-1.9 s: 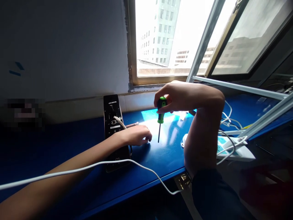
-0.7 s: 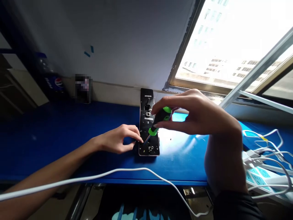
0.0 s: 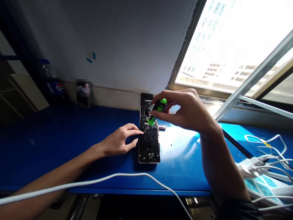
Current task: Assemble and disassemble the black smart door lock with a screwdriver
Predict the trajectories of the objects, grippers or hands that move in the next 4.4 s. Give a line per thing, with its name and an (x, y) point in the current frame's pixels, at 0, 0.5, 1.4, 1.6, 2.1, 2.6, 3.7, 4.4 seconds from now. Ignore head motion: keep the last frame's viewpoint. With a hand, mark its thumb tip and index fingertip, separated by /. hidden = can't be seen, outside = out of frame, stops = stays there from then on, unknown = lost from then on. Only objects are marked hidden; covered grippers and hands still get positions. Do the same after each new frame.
green and black screwdriver: (154, 116) (152, 116) (154, 125) (154, 126) (154, 125) (158, 122) (159, 122) (157, 124)
black smart door lock: (149, 129) (149, 129) (151, 135) stops
left hand: (138, 141)/(144, 135) (143, 142)/(144, 129) (146, 149)/(148, 129) stops
right hand: (152, 114)/(152, 106) (148, 114)/(150, 108) (148, 129)/(142, 126) (152, 125)/(137, 118) (152, 125)/(136, 116) (150, 124)/(143, 123) (148, 126)/(140, 117) (154, 124)/(140, 116)

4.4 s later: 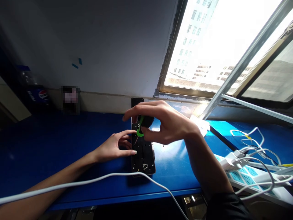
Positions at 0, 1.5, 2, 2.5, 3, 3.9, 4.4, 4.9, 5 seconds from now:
green and black screwdriver: (142, 128) (141, 127) (145, 122) (164, 119) (186, 123) (189, 122) (165, 111) (157, 113) (157, 113)
small black screw: hidden hidden (135, 144) (140, 142) (166, 141) (168, 144) hidden hidden hidden
left hand: (137, 153)/(138, 135) (137, 153)/(139, 134) (136, 152)/(138, 133) (139, 143)/(143, 143) (162, 139)/(161, 143) (166, 136)/(170, 138) (146, 137)/(142, 119) (145, 139)/(143, 127) (146, 140)/(144, 127)
right hand: (140, 128)/(124, 121) (139, 127)/(127, 119) (148, 120)/(137, 116) (164, 118)/(156, 111) (186, 121)/(179, 117) (188, 121)/(183, 116) (163, 109)/(159, 99) (151, 110)/(153, 104) (149, 109)/(155, 104)

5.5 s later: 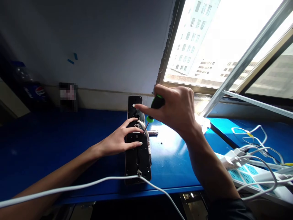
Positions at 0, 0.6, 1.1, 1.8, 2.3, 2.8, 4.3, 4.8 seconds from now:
right hand: (139, 104)/(155, 103) (151, 114)/(138, 105) (150, 115)/(141, 108) (151, 114)/(138, 103) (148, 113)/(145, 110) (153, 114)/(142, 106) (152, 113)/(141, 103) (150, 111)/(143, 106)

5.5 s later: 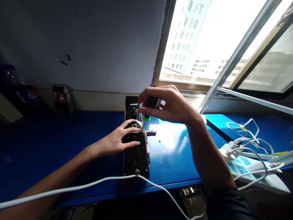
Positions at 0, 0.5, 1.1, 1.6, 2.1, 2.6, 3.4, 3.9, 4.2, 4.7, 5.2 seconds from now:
green and black screwdriver: (148, 113) (148, 114) (156, 106) (176, 118) (179, 116) (178, 116) (131, 102) (132, 103) (131, 105) (131, 105) (133, 105)
small black screw: hidden (140, 134) (140, 132) (159, 131) (161, 139) (159, 142) stops
left hand: (140, 144)/(142, 132) (140, 143)/(142, 132) (138, 133)/(139, 133) (158, 132)/(156, 136) (156, 137)/(157, 142) (160, 135)/(163, 138) (127, 131)/(130, 124) (127, 132)/(130, 125) (129, 132)/(131, 125) stops
right hand: (146, 110)/(139, 105) (146, 112)/(136, 102) (155, 102)/(147, 94) (173, 117)/(168, 114) (176, 115)/(172, 112) (174, 115)/(170, 111) (128, 99)/(123, 83) (121, 98)/(128, 87) (119, 100)/(127, 90) (126, 103)/(124, 89) (128, 101)/(123, 95)

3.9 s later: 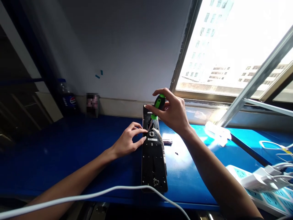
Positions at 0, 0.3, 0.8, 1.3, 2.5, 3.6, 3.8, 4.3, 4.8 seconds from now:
right hand: (146, 108)/(152, 98) (145, 109)/(151, 101) (150, 112)/(150, 100) (152, 111)/(149, 105) (152, 111)/(149, 103) (156, 110)/(148, 102) (154, 110)/(149, 103) (156, 114)/(148, 105) (155, 112)/(148, 105)

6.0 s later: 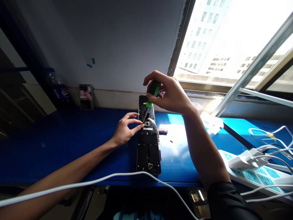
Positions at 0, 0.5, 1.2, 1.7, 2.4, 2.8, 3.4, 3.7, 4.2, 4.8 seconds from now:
green and black screwdriver: (151, 100) (177, 110) (192, 112) stops
small black screw: (143, 124) (166, 128) (174, 139) hidden hidden hidden hidden hidden hidden hidden
left hand: (145, 125)/(143, 124) (166, 131)/(167, 132) (174, 140)/(171, 140) (171, 143)/(174, 141) (170, 139)/(173, 142) (170, 141)/(174, 145) (167, 141)/(176, 144) (170, 142)/(174, 147) (172, 147)/(177, 149) (173, 147)/(176, 148)
right hand: (151, 96)/(143, 87) (172, 109)/(167, 101) (188, 111)/(182, 104) stops

